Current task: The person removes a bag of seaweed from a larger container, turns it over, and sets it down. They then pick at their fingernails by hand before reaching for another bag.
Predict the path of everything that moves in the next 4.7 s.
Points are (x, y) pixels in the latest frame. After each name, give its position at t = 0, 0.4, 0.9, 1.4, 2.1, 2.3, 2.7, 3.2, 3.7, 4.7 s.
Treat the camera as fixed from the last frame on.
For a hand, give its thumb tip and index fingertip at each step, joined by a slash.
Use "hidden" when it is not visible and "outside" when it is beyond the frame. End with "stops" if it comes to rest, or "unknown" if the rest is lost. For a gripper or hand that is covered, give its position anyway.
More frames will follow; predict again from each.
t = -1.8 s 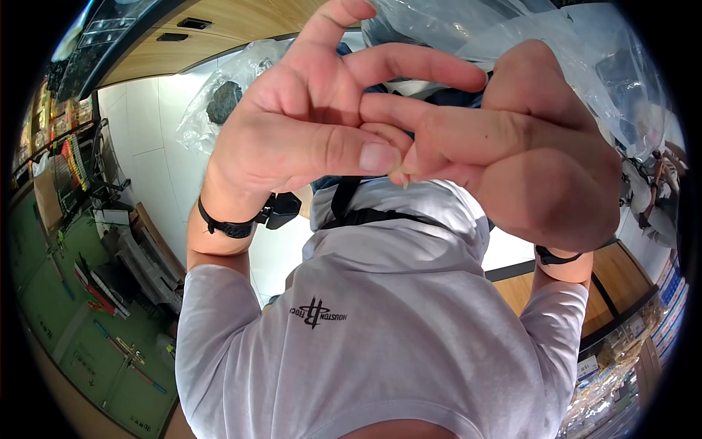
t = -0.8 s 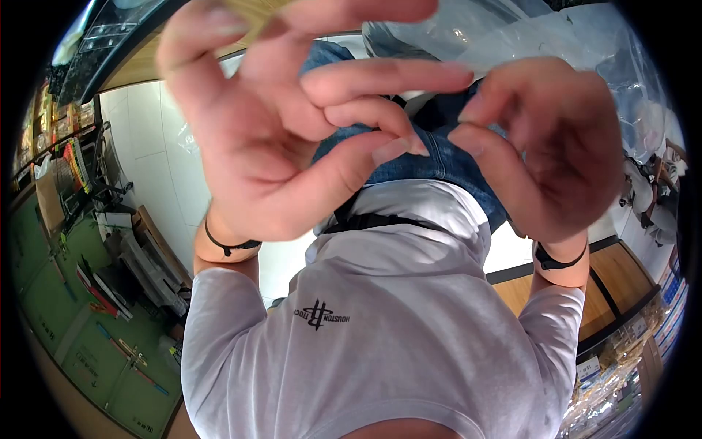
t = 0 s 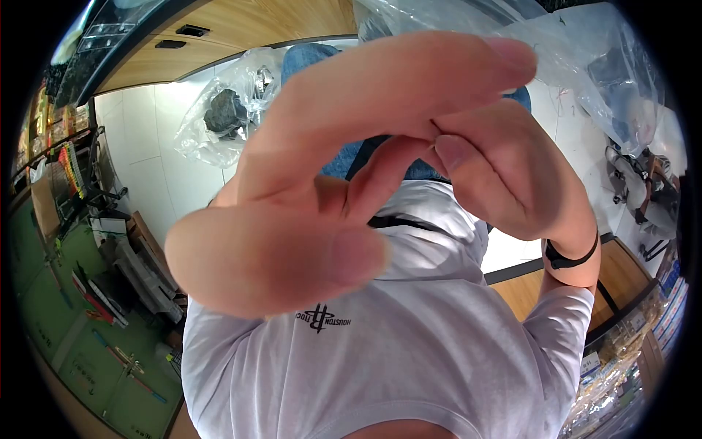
left hand: (391, 124)/(459, 43) (378, 253)/(450, 44) (386, 177)/(462, 54) (397, 109)/(433, 76) (388, 111)/(363, 42) (389, 114)/(381, 52) (387, 111)/(408, 24) (399, 111)/(491, 2) (397, 111)/(445, 45) (389, 116)/(393, 62)
right hand: (456, 145)/(416, 141) (463, 160)/(427, 162) (450, 156)/(435, 159) (453, 137)/(396, 121) (430, 136)/(423, 160) (437, 142)/(394, 142) (434, 141)/(391, 136) (434, 132)/(374, 124) (441, 142)/(402, 140) (426, 135)/(384, 140)

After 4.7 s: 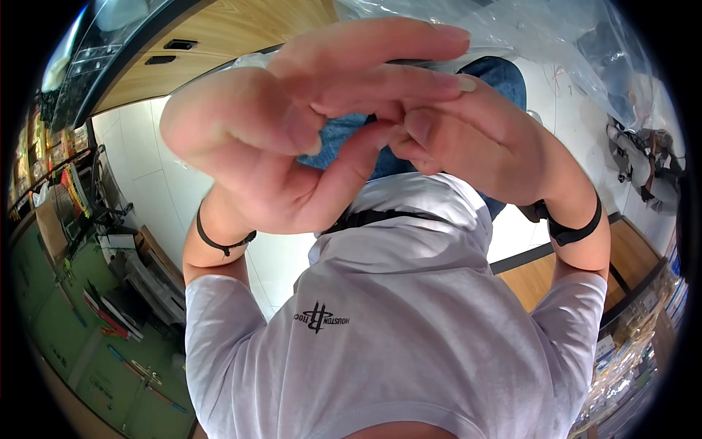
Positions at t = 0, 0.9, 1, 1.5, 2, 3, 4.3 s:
left hand: (373, 110)/(340, 54) (367, 107)/(309, 37) (365, 109)/(305, 45) (376, 119)/(304, 64) (372, 115)/(308, 38) (375, 113)/(309, 56) (373, 112)/(325, 66)
right hand: (411, 125)/(372, 134) (418, 129)/(438, 142) (418, 129)/(441, 141) (419, 135)/(406, 150) (411, 128)/(338, 99) (411, 126)/(344, 113) (413, 128)/(405, 153)

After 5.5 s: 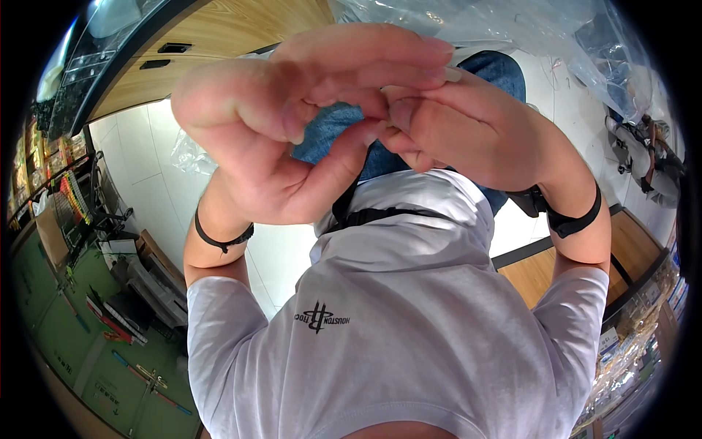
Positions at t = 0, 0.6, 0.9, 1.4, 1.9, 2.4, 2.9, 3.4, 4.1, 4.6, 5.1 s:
left hand: (361, 107)/(317, 79) (361, 109)/(287, 73) (353, 131)/(213, 111) (346, 157)/(210, 80) (339, 136)/(200, 69) (269, 124)/(187, 45) (275, 101)/(202, 33) (282, 100)/(214, 30) (287, 96)/(221, 32) (294, 90)/(230, 25) (290, 94)/(235, 26)
right hand: (406, 118)/(409, 147) (402, 121)/(402, 149) (404, 105)/(355, 117) (434, 94)/(408, 69) (406, 124)/(397, 83) (436, 96)/(427, 116) (427, 95)/(420, 110) (430, 91)/(422, 106) (429, 93)/(421, 111) (428, 92)/(420, 109) (472, 71)/(447, 63)

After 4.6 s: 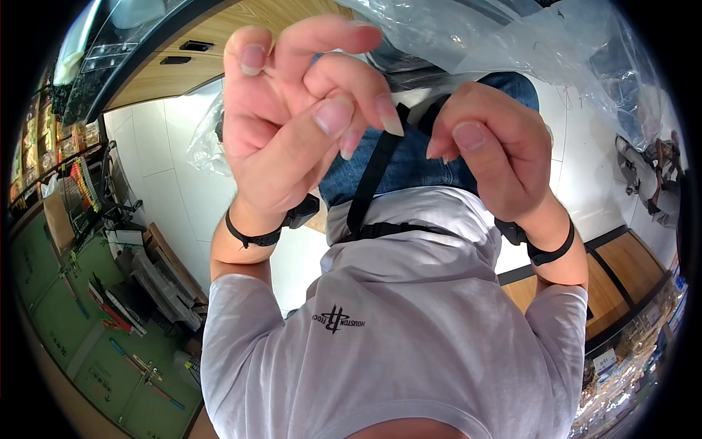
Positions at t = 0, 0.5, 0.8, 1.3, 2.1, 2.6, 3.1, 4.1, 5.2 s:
left hand: (330, 113)/(274, 43) (326, 116)/(277, 44) (321, 117)/(261, 45) (316, 125)/(250, 53) (323, 132)/(269, 55) (318, 132)/(257, 57) (324, 130)/(257, 57) (354, 148)/(299, 28) (382, 184)/(396, 21)
right hand: (452, 122)/(444, 138) (495, 106)/(472, 97) (553, 145)/(559, 154) (562, 185)/(547, 189) (470, 177)/(470, 157) (458, 163)/(465, 140) (452, 169)/(457, 145) (443, 157)/(447, 131) (434, 182)/(431, 158)

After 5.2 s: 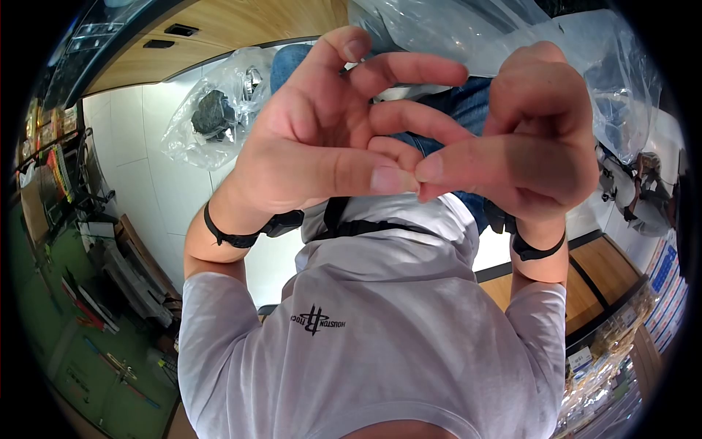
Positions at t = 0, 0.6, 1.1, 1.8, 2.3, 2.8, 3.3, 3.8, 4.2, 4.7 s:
left hand: (375, 186)/(406, 14) (373, 185)/(410, 24) (370, 174)/(409, 28) (364, 178)/(394, 28) (379, 177)/(394, 33) (378, 180)/(403, 36) (387, 182)/(407, 37) (379, 166)/(411, 34) (385, 167)/(403, 36) (405, 169)/(400, 50)
right hand: (429, 186)/(433, 162) (429, 190)/(433, 156) (421, 182)/(433, 148) (420, 174)/(430, 146) (421, 176)/(433, 148) (417, 167)/(432, 142) (422, 180)/(436, 153) (421, 163)/(438, 145) (421, 171)/(438, 146) (426, 179)/(439, 158)

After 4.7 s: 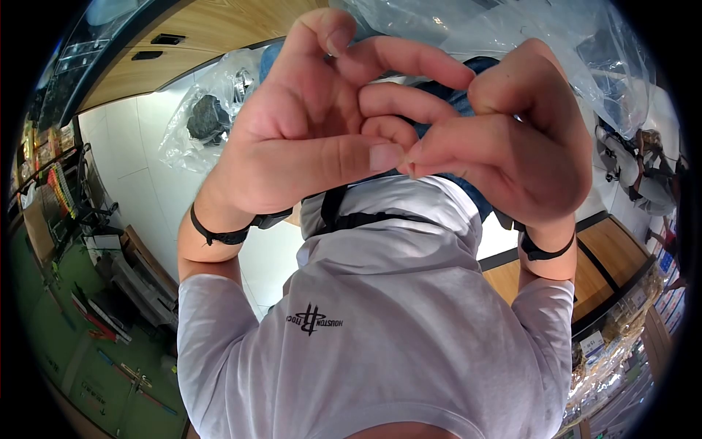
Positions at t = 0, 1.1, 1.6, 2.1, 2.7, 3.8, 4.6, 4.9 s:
left hand: (389, 158)/(370, 32) (395, 156)/(378, 32) (406, 158)/(402, 17) (411, 159)/(393, 35) (429, 171)/(399, 33) (410, 148)/(416, 20) (518, 164)/(430, 44) (413, 315)/(474, 96)
right hand: (414, 167)/(424, 143) (432, 167)/(437, 143) (437, 180)/(512, 187) (437, 188)/(519, 186) (448, 195)/(520, 194) (461, 183)/(539, 187) (479, 132)/(511, 119) (488, 133)/(507, 118)

